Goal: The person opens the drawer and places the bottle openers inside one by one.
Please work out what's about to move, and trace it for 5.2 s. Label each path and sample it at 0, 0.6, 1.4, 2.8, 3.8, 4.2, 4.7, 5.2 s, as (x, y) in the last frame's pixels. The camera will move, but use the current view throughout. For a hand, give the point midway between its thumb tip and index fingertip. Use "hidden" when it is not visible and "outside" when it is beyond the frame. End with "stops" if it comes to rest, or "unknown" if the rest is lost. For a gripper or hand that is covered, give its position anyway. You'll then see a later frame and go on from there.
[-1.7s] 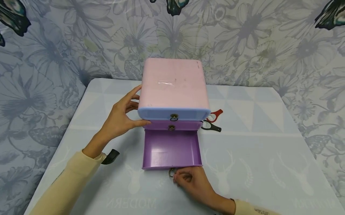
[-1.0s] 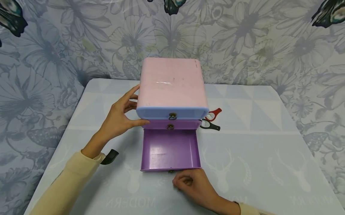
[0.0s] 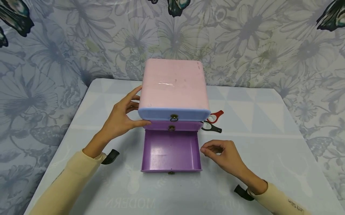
red bottle opener: (215, 116) (215, 116) (215, 117) (217, 116) (211, 135) (199, 144) (182, 151) (166, 154)
right hand: (202, 152) (216, 129) (217, 115) (221, 117) (216, 135) (205, 144) (187, 152) (170, 156)

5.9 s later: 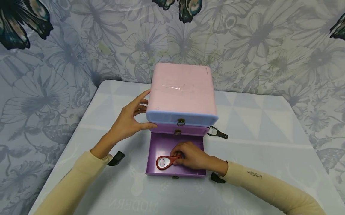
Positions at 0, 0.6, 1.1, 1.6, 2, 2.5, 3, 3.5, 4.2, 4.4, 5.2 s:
black bottle opener: (217, 133) (217, 133) (217, 133) (217, 133) (217, 133) (217, 133) (217, 132) (217, 131) (219, 134) (219, 138) (203, 150)
right hand: (171, 162) (170, 163) (181, 162) (195, 155) (205, 148) (213, 134) (218, 133) (218, 133) (221, 136) (221, 140) (204, 151)

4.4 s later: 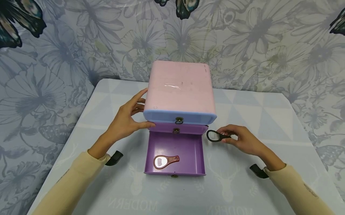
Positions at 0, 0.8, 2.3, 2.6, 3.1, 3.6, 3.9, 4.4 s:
black bottle opener: (218, 137) (201, 148) (178, 147) stops
right hand: (220, 138) (203, 150) (179, 147) (181, 150) (183, 180) (179, 190) (179, 186) (176, 184)

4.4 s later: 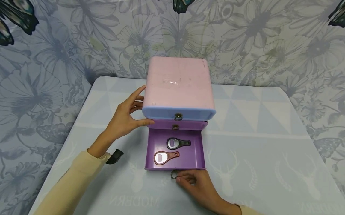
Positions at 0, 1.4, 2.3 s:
purple plastic drawer: (175, 151) (175, 134) (175, 132)
right hand: (176, 181) (176, 148) (176, 140)

